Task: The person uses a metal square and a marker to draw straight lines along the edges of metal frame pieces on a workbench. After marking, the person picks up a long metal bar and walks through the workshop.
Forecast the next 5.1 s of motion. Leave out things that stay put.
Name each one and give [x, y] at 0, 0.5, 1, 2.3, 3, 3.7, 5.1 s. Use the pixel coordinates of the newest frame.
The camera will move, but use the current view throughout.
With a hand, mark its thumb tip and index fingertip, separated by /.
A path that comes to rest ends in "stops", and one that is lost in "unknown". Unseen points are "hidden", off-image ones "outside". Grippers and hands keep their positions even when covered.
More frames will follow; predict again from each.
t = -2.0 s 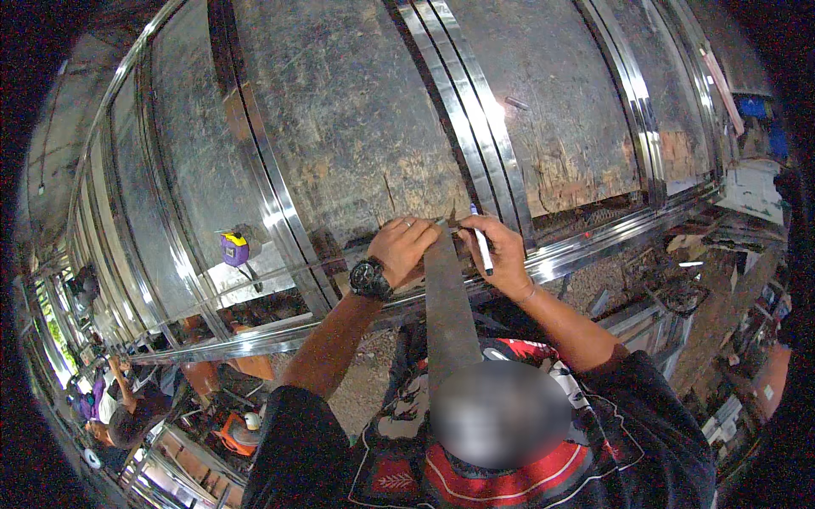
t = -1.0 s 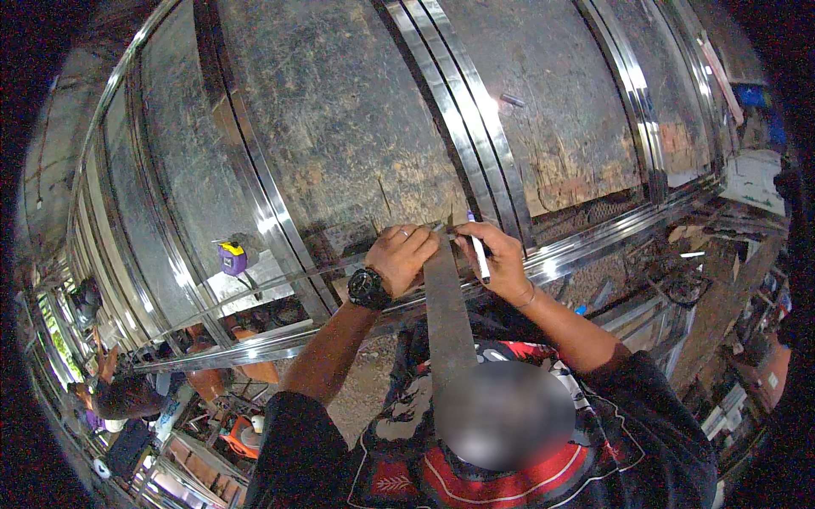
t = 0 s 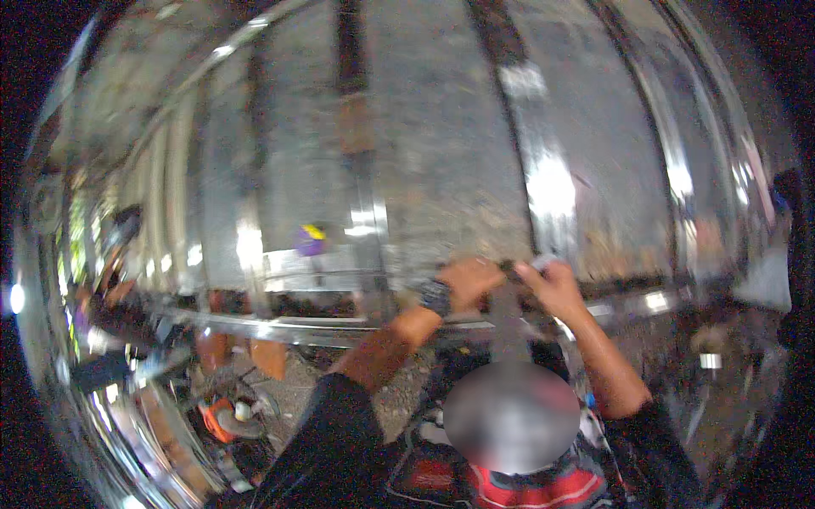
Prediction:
metal try square: [507, 312] [525, 201] [603, 105] [611, 140] stops
white marker pen: [544, 261] [537, 240] [629, 133] [654, 215] [541, 378] [489, 395] hidden
small dark marker cap: hidden hidden hidden [574, 184] [508, 364] hidden hidden
left hand: [489, 294]/[495, 282] [494, 255]/[495, 250] [496, 229]/[462, 195] [573, 179]/[569, 170] [505, 371]/[506, 370] [478, 393]/[475, 386] outside
right hand: [519, 266]/[525, 278] [514, 233]/[522, 229] [611, 112]/[616, 106] [635, 205]/[628, 193] [522, 378]/[511, 342] [500, 404]/[490, 381] unknown

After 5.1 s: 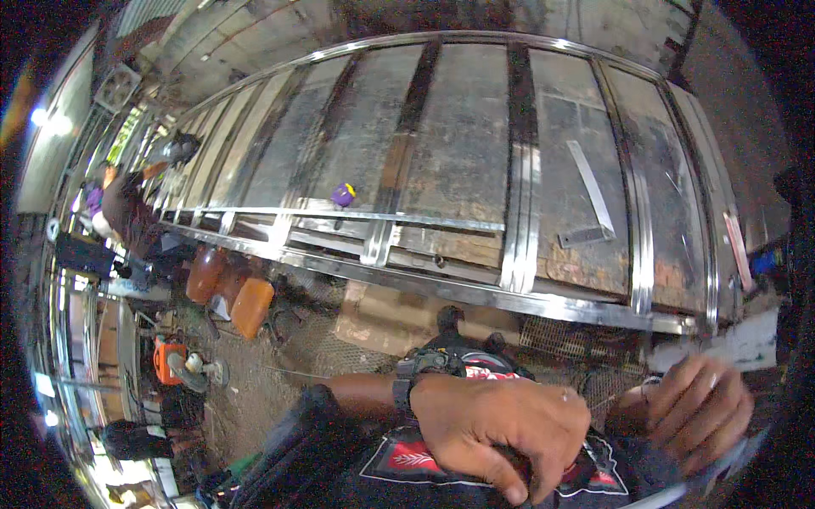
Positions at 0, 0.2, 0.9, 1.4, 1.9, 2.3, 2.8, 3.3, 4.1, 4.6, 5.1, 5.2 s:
purple and yellow tape measure: [344, 195] [344, 195] [349, 198] [486, 208] [591, 223] [578, 207] stops
long thin metal bar: [290, 213] [290, 213] [290, 213] [290, 213] [290, 213] [290, 213] [293, 218] [296, 217] [366, 263] [344, 280] [370, 289] [380, 290]
left hand: outside/[521, 501] [490, 487]/[505, 468] [361, 208]/[342, 185] [487, 232]/[486, 194] [447, 261]/[446, 247] [370, 283]/[362, 272] [340, 239]/[333, 215] [353, 237]/[352, 221] [468, 299]/[460, 292] [401, 290]/[410, 272] [380, 299]/[386, 286] [383, 297]/[384, 287]
right hand: [690, 445]/[686, 432] [561, 468]/[570, 454] [499, 266]/[499, 253] [516, 246]/[520, 243] [590, 218]/[601, 211] [553, 208]/[559, 191] [475, 242]/[474, 225] [630, 248]/[626, 233] [563, 356]/[558, 337] [606, 374]/[608, 365] [615, 377]/[609, 368] [621, 380]/[612, 365]

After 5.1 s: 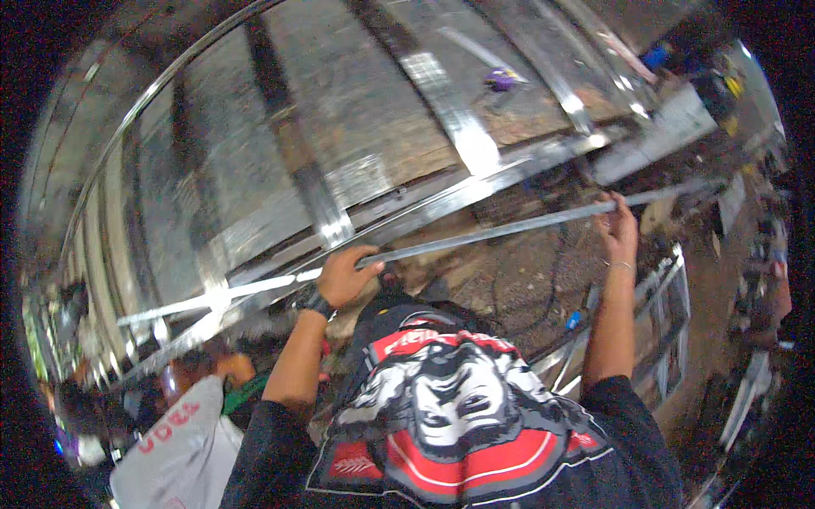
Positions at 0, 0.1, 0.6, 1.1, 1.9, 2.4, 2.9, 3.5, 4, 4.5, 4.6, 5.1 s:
long thin metal bar: [376, 260] [387, 254] [380, 247] [387, 245] [391, 249] [400, 251] [511, 235] [534, 207] [624, 209] [649, 207] [658, 242] [626, 191]
left hand: [381, 267]/[374, 253] [381, 264]/[370, 256] [365, 250]/[357, 238] [382, 251]/[377, 226] [380, 259]/[371, 235] [366, 263]/[358, 254] [478, 239]/[478, 224] [522, 204]/[517, 198] [589, 192]/[583, 195] [619, 218]/[613, 220] [628, 246]/[621, 248] [610, 209]/[603, 211]
right hand: [618, 197]/[608, 193] [624, 196]/[608, 190] [597, 198]/[590, 194] [593, 198]/[585, 194] [594, 203]/[585, 197] [589, 212]/[582, 202] [588, 203]/[584, 192] [440, 381]/[437, 382] [437, 383]/[434, 386] [420, 406]/[420, 408] [421, 396]/[422, 398] [373, 328]/[373, 330]

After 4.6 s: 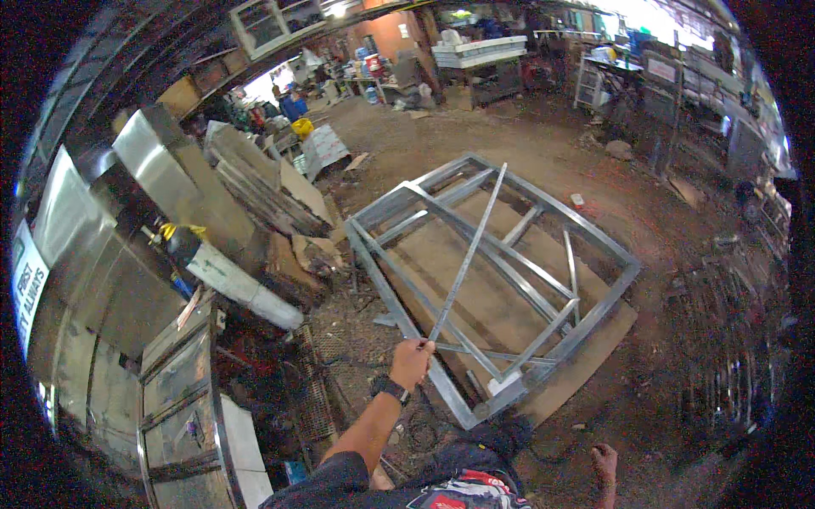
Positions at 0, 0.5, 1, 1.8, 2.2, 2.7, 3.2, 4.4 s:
long thin metal bar: [430, 341] [394, 357] [305, 375] [364, 367] [391, 330] [393, 273] [389, 226] [340, 150]
left hand: [429, 345]/[431, 349] [393, 360]/[395, 364] [312, 371]/[314, 376] [362, 369]/[364, 374] [383, 321]/[383, 329] [398, 273]/[396, 280] [390, 224]/[389, 230] [343, 148]/[341, 151]
right hand: [597, 449]/[598, 446] outside/[546, 508] outside [507, 446]/[511, 442] [517, 465]/[521, 465] [581, 353]/[583, 354] [521, 206]/[522, 207] [415, 141]/[416, 142]

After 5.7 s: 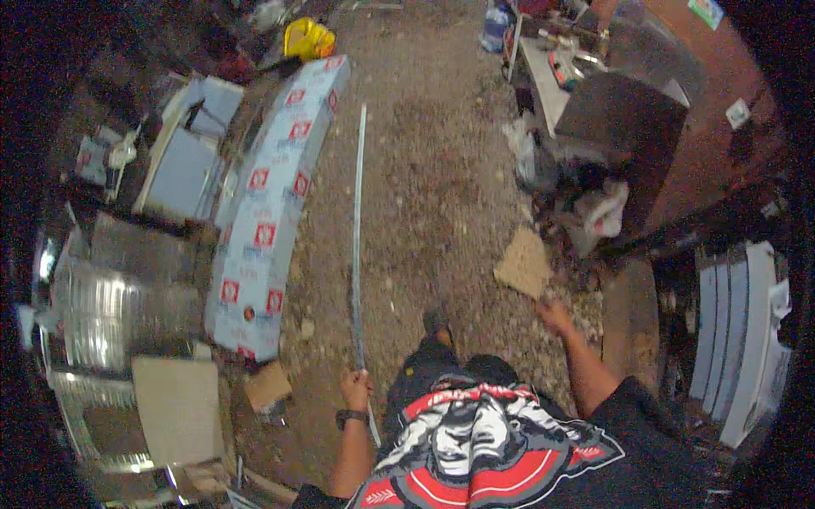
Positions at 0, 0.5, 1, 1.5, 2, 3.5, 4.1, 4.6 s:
long thin metal bar: [360, 370] [345, 170] [358, 84] [376, 27] [386, 11] outside outside outside
left hand: [366, 365]/[367, 369] [351, 168]/[352, 177] [361, 84]/[360, 88] [379, 27]/[380, 31] [390, 8]/[393, 12] outside outside outside
right hand: [536, 305]/[539, 302] [511, 243]/[515, 248] [468, 43]/[471, 46] [447, 20]/[450, 27] outside outside outside outside

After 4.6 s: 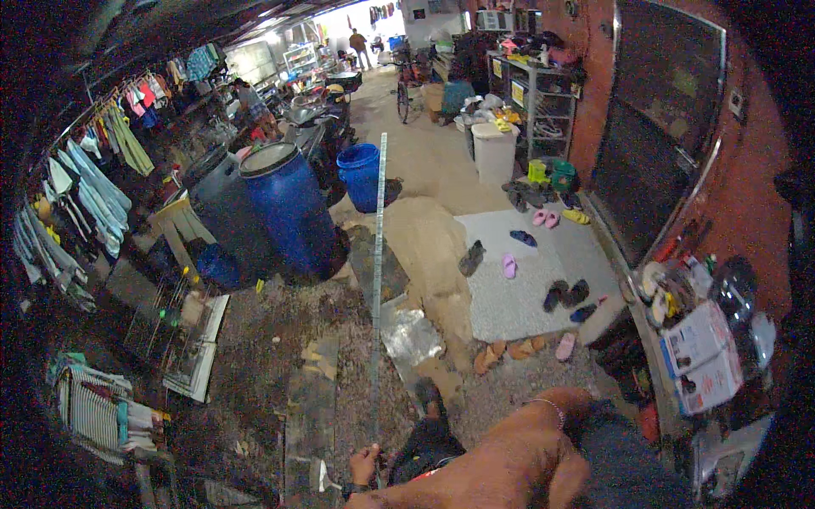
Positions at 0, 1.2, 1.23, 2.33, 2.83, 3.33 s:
long thin metal bar: [374, 445] [385, 129] [386, 126] [400, 76] [388, 65] [378, 56]
left hand: [378, 446]/[375, 451] [385, 129]/[389, 135] [386, 125]/[390, 130] [403, 96]/[402, 97] [388, 83]/[388, 83] [378, 71]/[378, 73]
right hand: [593, 496]/outside [408, 131]/[407, 137] [399, 123]/[398, 129] [406, 40]/[405, 42] [406, 37]/[406, 38] [396, 33]/[396, 34]

